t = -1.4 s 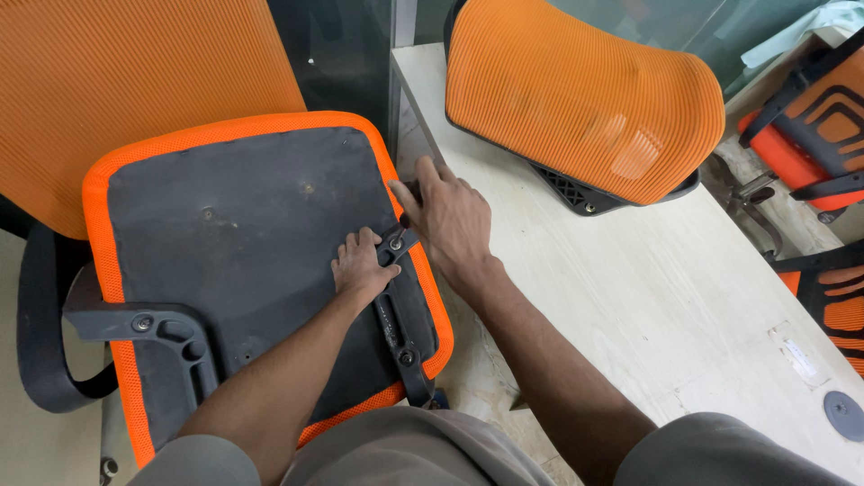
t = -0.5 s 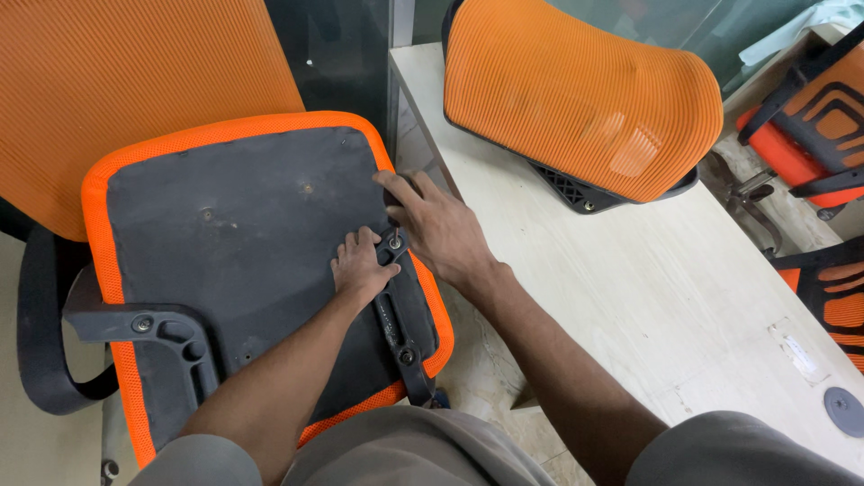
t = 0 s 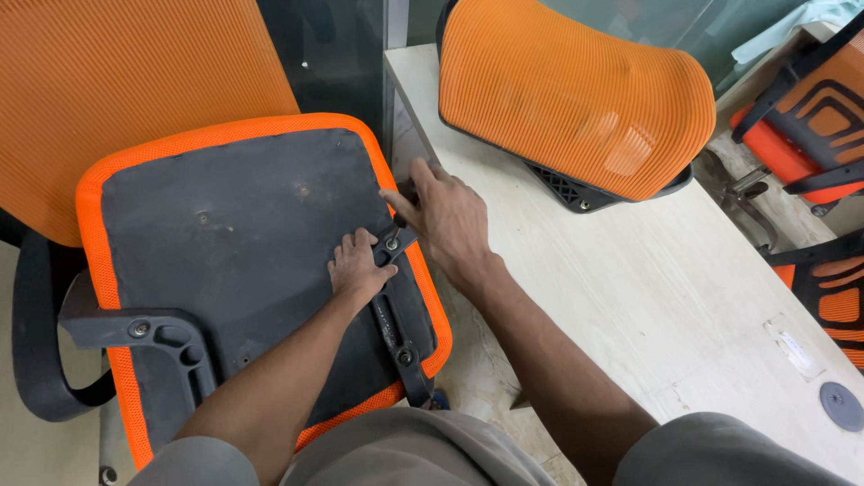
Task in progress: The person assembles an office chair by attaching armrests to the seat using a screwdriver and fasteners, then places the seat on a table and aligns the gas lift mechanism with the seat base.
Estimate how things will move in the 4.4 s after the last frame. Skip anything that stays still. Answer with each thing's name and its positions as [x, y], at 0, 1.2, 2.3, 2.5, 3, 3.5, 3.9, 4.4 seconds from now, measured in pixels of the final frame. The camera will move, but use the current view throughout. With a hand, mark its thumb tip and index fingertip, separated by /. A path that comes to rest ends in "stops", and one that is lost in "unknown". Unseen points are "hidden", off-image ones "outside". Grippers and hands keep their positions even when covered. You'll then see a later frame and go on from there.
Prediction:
right hand: [389, 200]/[423, 196] [390, 194]/[424, 201] [386, 195]/[401, 165] [394, 208]/[422, 207] [377, 194]/[389, 175] [396, 194]/[424, 197] [382, 199]/[400, 172] [392, 210]/[423, 197]

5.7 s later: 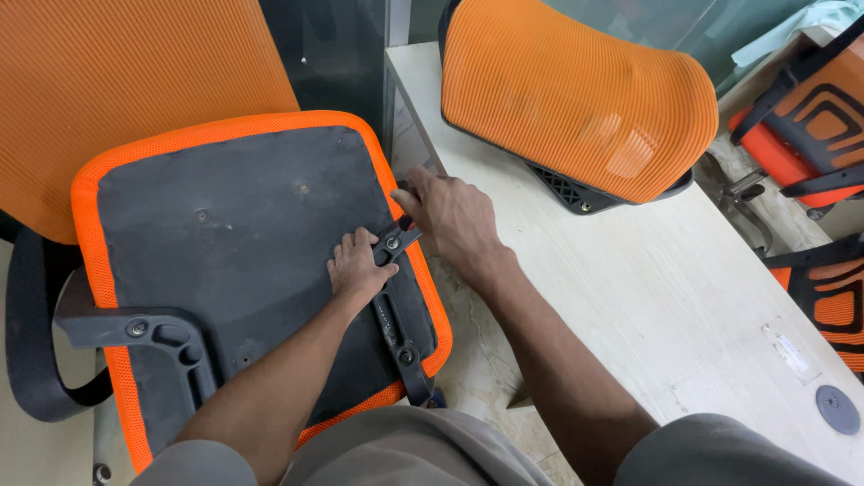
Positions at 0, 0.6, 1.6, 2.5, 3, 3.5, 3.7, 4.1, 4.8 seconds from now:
black-handled screwdriver: [408, 216] [409, 218] [414, 212] [406, 222] [417, 229] [418, 234] [417, 237] [414, 246] [426, 239]
right hand: [402, 201]/[421, 199] [403, 197]/[426, 205] [419, 215]/[421, 194] [410, 225]/[414, 214] [413, 239]/[417, 214] [434, 225]/[443, 233] [428, 241]/[438, 241] [441, 258]/[414, 228] [448, 250]/[438, 248]

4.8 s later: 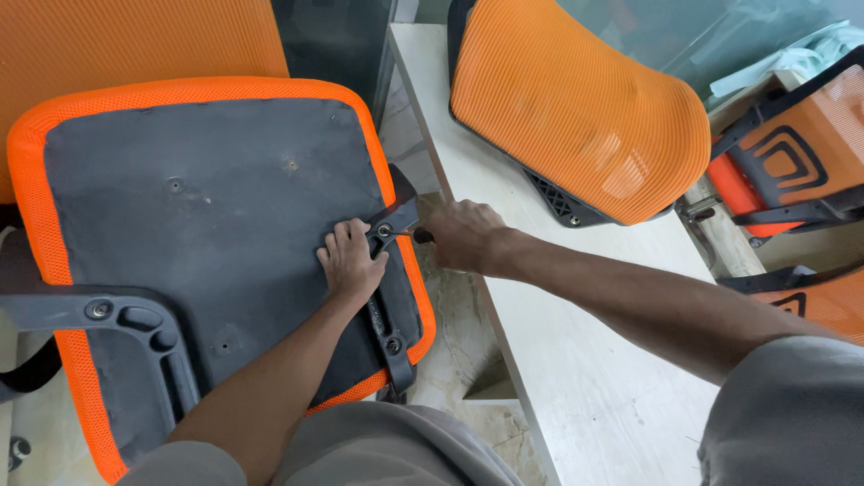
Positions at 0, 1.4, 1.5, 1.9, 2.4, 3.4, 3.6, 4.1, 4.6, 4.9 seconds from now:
black-handled screwdriver: [423, 235] [407, 228] [412, 223] [411, 226] [409, 217] [382, 237] [421, 261] [440, 296] [437, 305] [437, 308]
orange-edged chair seat with armrests: [227, 254] [227, 254] [228, 250] [233, 256] [231, 254] [227, 247] [234, 250] [244, 248] [251, 252] [262, 248]
left hand: [384, 257]/[366, 227] [384, 258]/[365, 226] [384, 257]/[366, 226] [385, 256]/[367, 225] [383, 257]/[366, 227] [401, 252]/[367, 221] [395, 252]/[371, 220] [389, 267]/[373, 231] [387, 273]/[370, 231] [398, 314]/[373, 264]
right hand: [445, 249]/[434, 245] [419, 235]/[419, 230] [424, 230]/[423, 220] [429, 232]/[429, 226] [422, 217]/[420, 214] [392, 253]/[392, 250] [418, 294]/[408, 267] [427, 319]/[439, 306] [423, 329]/[430, 316] [421, 329]/[428, 315]

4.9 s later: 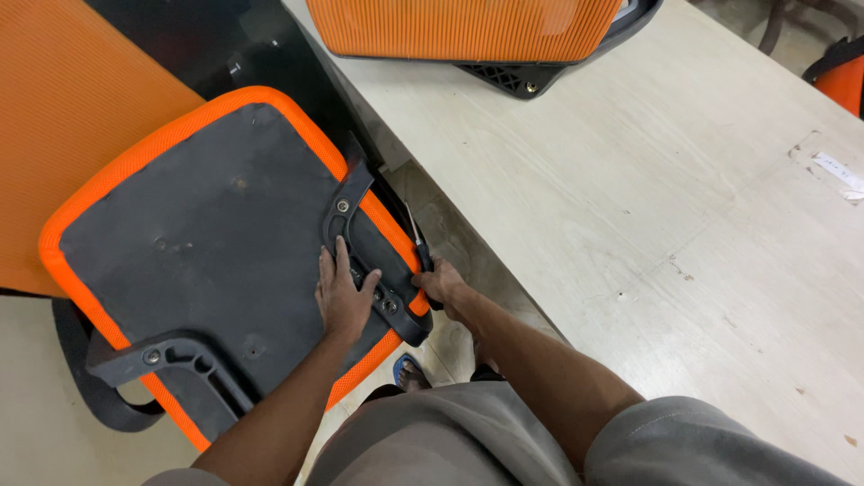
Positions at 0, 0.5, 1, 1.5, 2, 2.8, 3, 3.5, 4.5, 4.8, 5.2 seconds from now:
black-handled screwdriver: [423, 252] [434, 299] [405, 345] [449, 371] [450, 319] [434, 304] [422, 299] [428, 297] [421, 318] [412, 307] [382, 309]
orange-edged chair seat with armrests: [229, 263] [229, 295] [226, 304] [230, 290] [245, 297] [227, 298] stops
left hand: [379, 272]/[337, 237] [393, 335]/[369, 296] [396, 374]/[370, 328] [406, 358]/[372, 322] [374, 356]/[329, 324] [307, 414]/[313, 352] [307, 413]/[303, 349] [353, 396]/[336, 362] [371, 301]/[369, 300] stops
right hand: [410, 278]/[421, 262] [423, 326]/[427, 317] [408, 378]/[412, 363] [466, 393]/[457, 359] [429, 345]/[427, 341] [416, 335]/[413, 332] [407, 335]/[406, 327] [408, 329]/[408, 328] [434, 342]/[434, 306] [404, 308]/[416, 280] [369, 311]/[384, 288]

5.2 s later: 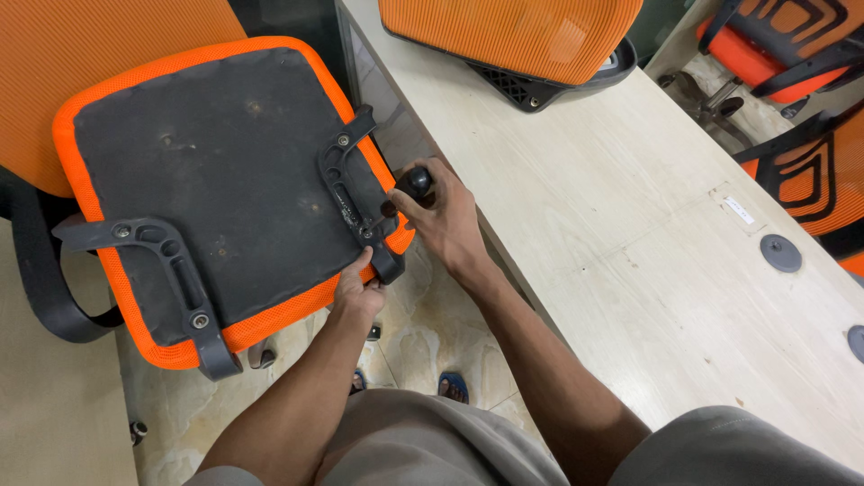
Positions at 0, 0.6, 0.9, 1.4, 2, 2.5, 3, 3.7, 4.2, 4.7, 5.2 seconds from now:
black-handled screwdriver: [401, 196] [384, 192] [383, 194] [382, 192] [372, 209] [363, 188] [356, 184] [348, 184] [348, 178] [342, 178] [337, 175]
orange-edged chair seat with armrests: [232, 200] [234, 201] [232, 201] [232, 200] [231, 201] [233, 199] [234, 195] [219, 196] stops
right hand: [391, 192]/[406, 180] [370, 191]/[387, 166] [369, 193]/[388, 167] [366, 193]/[384, 169] [361, 220]/[369, 191] [346, 167]/[350, 142] [329, 171]/[344, 152] [319, 173]/[325, 145] [320, 174]/[335, 151] [321, 168]/[327, 142] [322, 163]/[316, 129]

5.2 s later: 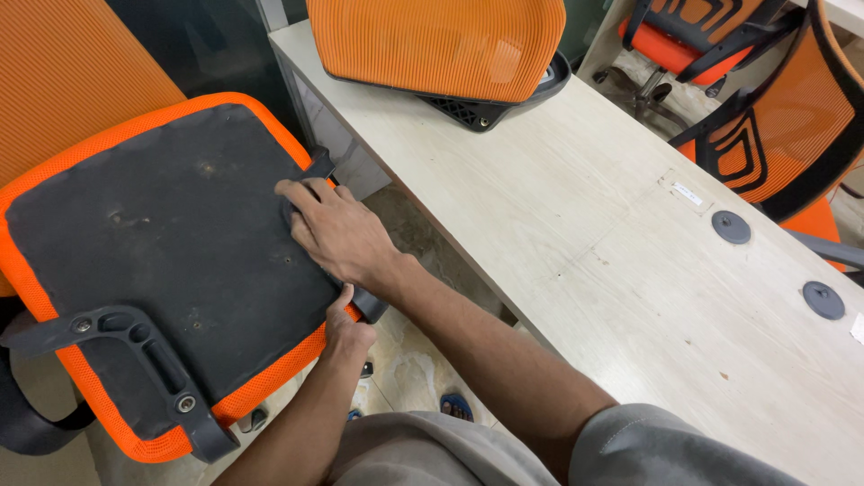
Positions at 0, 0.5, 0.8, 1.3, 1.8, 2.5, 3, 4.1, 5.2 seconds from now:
black-handled screwdriver: [309, 227] [312, 227] [327, 227] [332, 229] [324, 232] [331, 233] [336, 229] [343, 231] [342, 232]
orange-edged chair seat with armrests: [180, 267] [185, 267] [195, 266] [208, 268] stops
right hand: [291, 218]/[280, 185] [286, 217]/[277, 188] [302, 210]/[307, 184] [305, 215]/[314, 189] [301, 233]/[298, 202] [306, 225]/[292, 199] [314, 236]/[322, 198] [320, 225]/[323, 189] [323, 230]/[322, 189]

